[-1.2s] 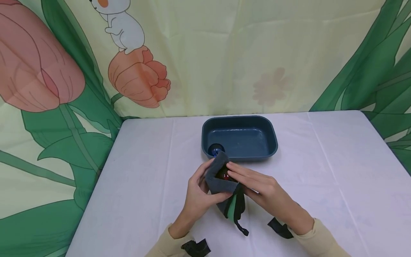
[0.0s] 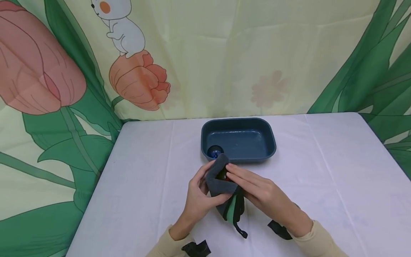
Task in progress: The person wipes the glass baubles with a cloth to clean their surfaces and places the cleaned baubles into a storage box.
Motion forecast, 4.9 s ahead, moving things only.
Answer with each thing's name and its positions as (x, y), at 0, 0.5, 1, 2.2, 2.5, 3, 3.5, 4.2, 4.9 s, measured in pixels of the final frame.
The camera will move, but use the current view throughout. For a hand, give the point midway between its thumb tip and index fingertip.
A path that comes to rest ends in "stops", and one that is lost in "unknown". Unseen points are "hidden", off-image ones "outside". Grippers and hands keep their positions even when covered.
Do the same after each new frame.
right hand: (236, 185) (239, 180) (238, 183) (234, 185) (234, 184) (236, 181) (233, 183) (234, 177) (229, 178)

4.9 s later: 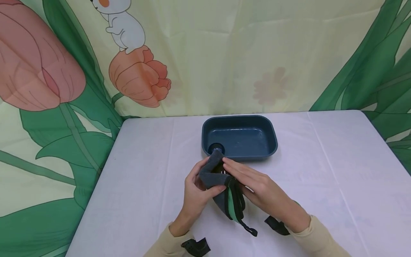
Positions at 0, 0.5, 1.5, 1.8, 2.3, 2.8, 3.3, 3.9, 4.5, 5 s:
gray and green cleaning cloth: (223, 186) (223, 186) (226, 186) (225, 185) (222, 183) (219, 184) (215, 187) stops
red glass bauble: (222, 169) (222, 169) (228, 169) (229, 168) (230, 167) (233, 163) (235, 156) (236, 147) stops
left hand: (221, 170) (220, 170) (225, 170) (223, 169) (220, 169) (217, 171) (213, 174) (211, 175) stops
right hand: (230, 177) (233, 177) (238, 173) (238, 172) (236, 171) (237, 167) (238, 158) (238, 148) (238, 145) (238, 145)

